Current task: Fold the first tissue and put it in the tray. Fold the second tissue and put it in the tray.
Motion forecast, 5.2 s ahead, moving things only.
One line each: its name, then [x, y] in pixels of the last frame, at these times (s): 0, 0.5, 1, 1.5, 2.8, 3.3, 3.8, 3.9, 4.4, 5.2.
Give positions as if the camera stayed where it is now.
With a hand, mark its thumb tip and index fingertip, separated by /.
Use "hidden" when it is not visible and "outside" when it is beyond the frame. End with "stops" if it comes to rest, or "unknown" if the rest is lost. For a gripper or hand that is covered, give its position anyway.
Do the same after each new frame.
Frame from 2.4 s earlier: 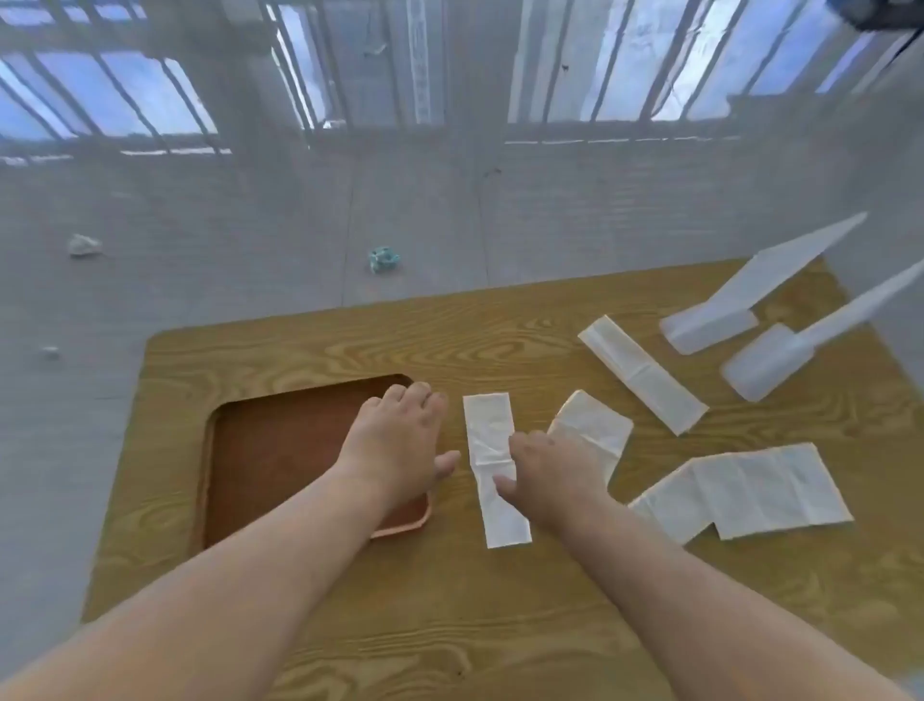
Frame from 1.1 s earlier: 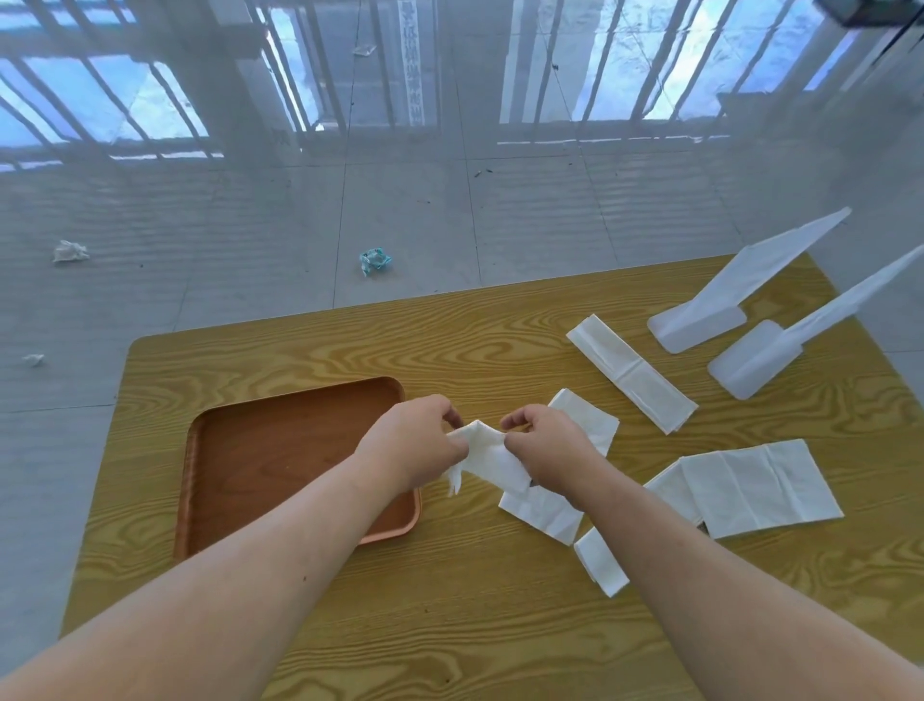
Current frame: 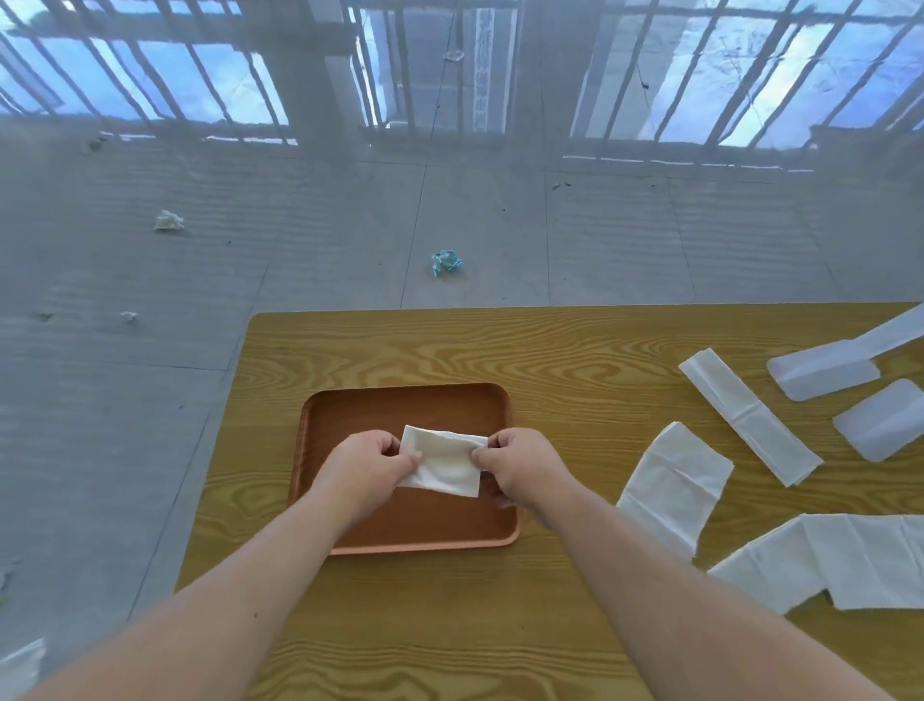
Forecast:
white paper tissue: [443, 461] [388, 466] stops
white paper tissue: [674, 489] [674, 489] [584, 489] [577, 489] [578, 475] [579, 474] [580, 438] [587, 448] [585, 470] [565, 458]
left hand: [417, 451]/[404, 471] [492, 470]/[479, 428] [583, 520]/[579, 479] [599, 577]/[594, 509] [595, 513]/[585, 484] [591, 497]/[571, 495] [577, 457]/[572, 440] [581, 470]/[579, 464] [587, 470]/[560, 417] [568, 472]/[560, 450]
right hand: [476, 456]/[478, 465] [611, 491]/[633, 458] [618, 509]/[609, 487] [616, 534]/[613, 531] [605, 527]/[606, 493] [622, 498]/[617, 507] [629, 482]/[634, 440] [628, 487]/[632, 440] [629, 467]/[636, 482] [598, 450]/[584, 472]

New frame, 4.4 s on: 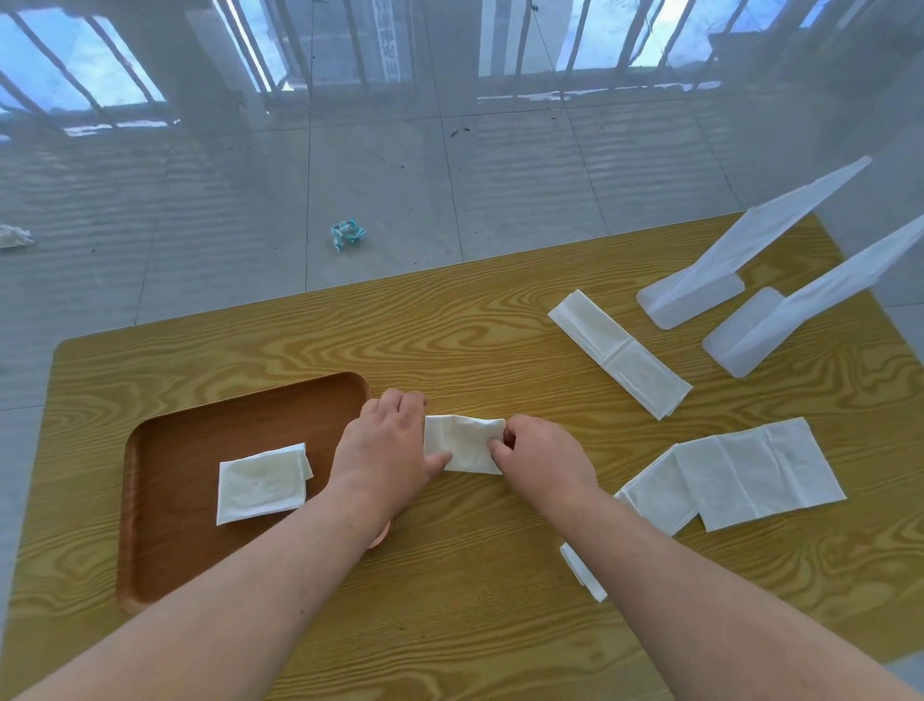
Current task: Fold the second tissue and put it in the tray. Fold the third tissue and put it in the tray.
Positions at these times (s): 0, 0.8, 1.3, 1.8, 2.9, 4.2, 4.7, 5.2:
white paper tissue: [463, 444] [425, 441] [264, 481] [262, 481] [262, 481] [262, 481] hidden hidden
white paper tissue: [619, 354] [619, 354] [619, 354] [619, 354] [474, 460] [452, 467] [266, 483] [268, 483]
left hand: [452, 448]/[422, 396] [413, 462]/[410, 437] [235, 483]/[213, 473] [402, 526]/[406, 472] [431, 470]/[422, 460] [421, 475]/[420, 434] [228, 483]/[210, 477] [440, 544]/[442, 510]
right hand: [497, 436]/[507, 449] [445, 431]/[443, 454] [287, 486]/[308, 492] [537, 435]/[575, 385] [521, 508]/[496, 455] [471, 468]/[465, 459] [287, 475]/[308, 481] [585, 560]/[594, 535]

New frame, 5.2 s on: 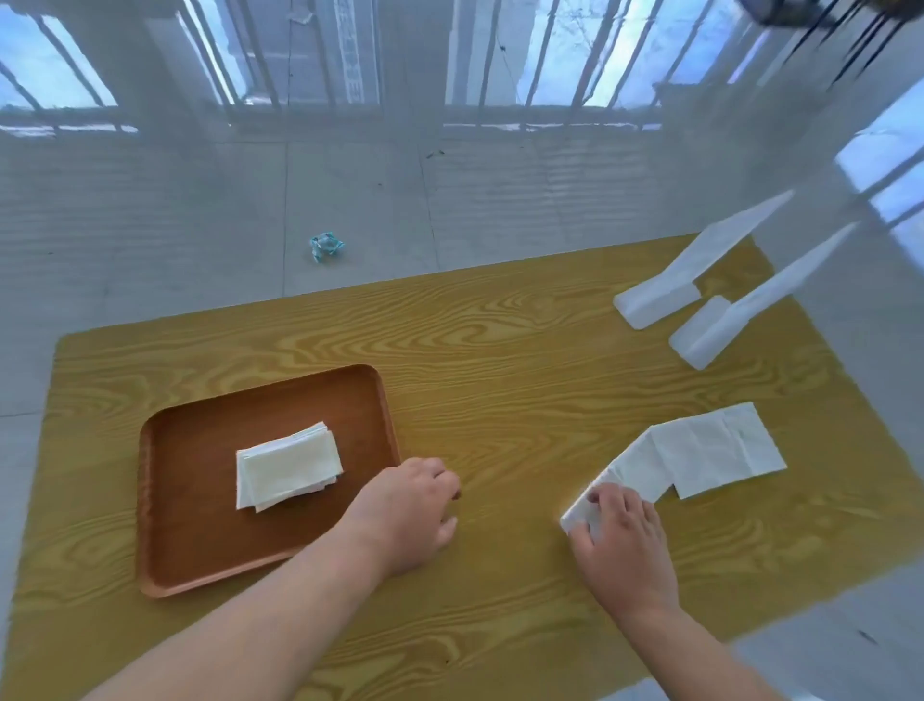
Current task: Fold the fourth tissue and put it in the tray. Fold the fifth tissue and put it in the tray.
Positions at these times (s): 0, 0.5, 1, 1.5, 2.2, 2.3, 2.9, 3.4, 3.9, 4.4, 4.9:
white paper tissue: [619, 481] [506, 467] [506, 467] [544, 465] [502, 451] [458, 452] [305, 463] stops
white paper tissue: [716, 449] [716, 449] [716, 449] [716, 449] [716, 449] [716, 449] [716, 449] [716, 449] [496, 442] [494, 445] [507, 444]
left hand: [459, 512]/[456, 485] [465, 485]/[446, 432] [477, 454]/[471, 446] [537, 441]/[495, 424] [485, 447]/[481, 409] [442, 450]/[435, 434] [290, 461]/[246, 434] [497, 502]/[496, 452] [495, 498]/[497, 468] [490, 486]/[483, 442] [500, 470]/[499, 463]
right hand: [583, 523]/[589, 502] [505, 491]/[486, 466] [557, 501]/[532, 460] [617, 481]/[604, 447] [512, 453]/[501, 435] [468, 454]/[457, 438] [382, 445]/[392, 430] [626, 481]/[671, 449] [516, 508]/[493, 479] [523, 462]/[524, 462] [556, 482]/[550, 476]

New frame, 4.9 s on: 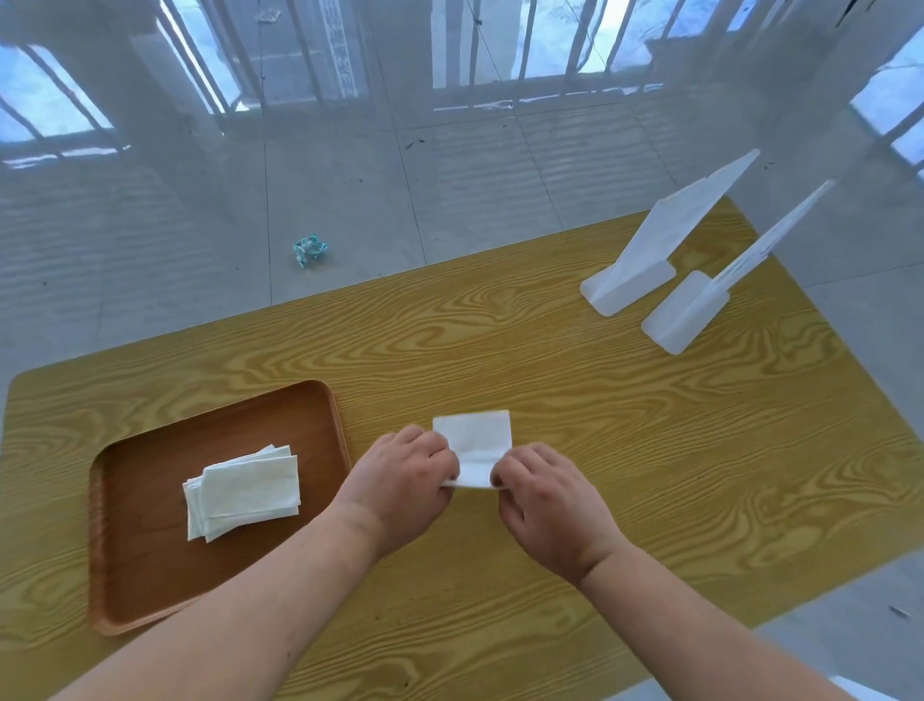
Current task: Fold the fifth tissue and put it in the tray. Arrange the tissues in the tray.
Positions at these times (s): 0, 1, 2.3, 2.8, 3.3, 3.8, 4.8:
white paper tissue: [474, 448] [478, 467] [265, 491] [263, 493] [270, 496] [236, 493] [247, 492]
left hand: [449, 483]/[449, 476] [450, 464]/[450, 457] [219, 525]/[187, 481] [191, 461]/[191, 480] [237, 536]/[224, 452] [217, 513]/[144, 480] [232, 539]/[194, 440]
right hand: [508, 493]/[502, 487] [494, 469]/[513, 418] [258, 489]/[281, 463] [248, 471]/[278, 429] [255, 524]/[225, 440] [204, 530]/[227, 424] [239, 539]/[211, 436]

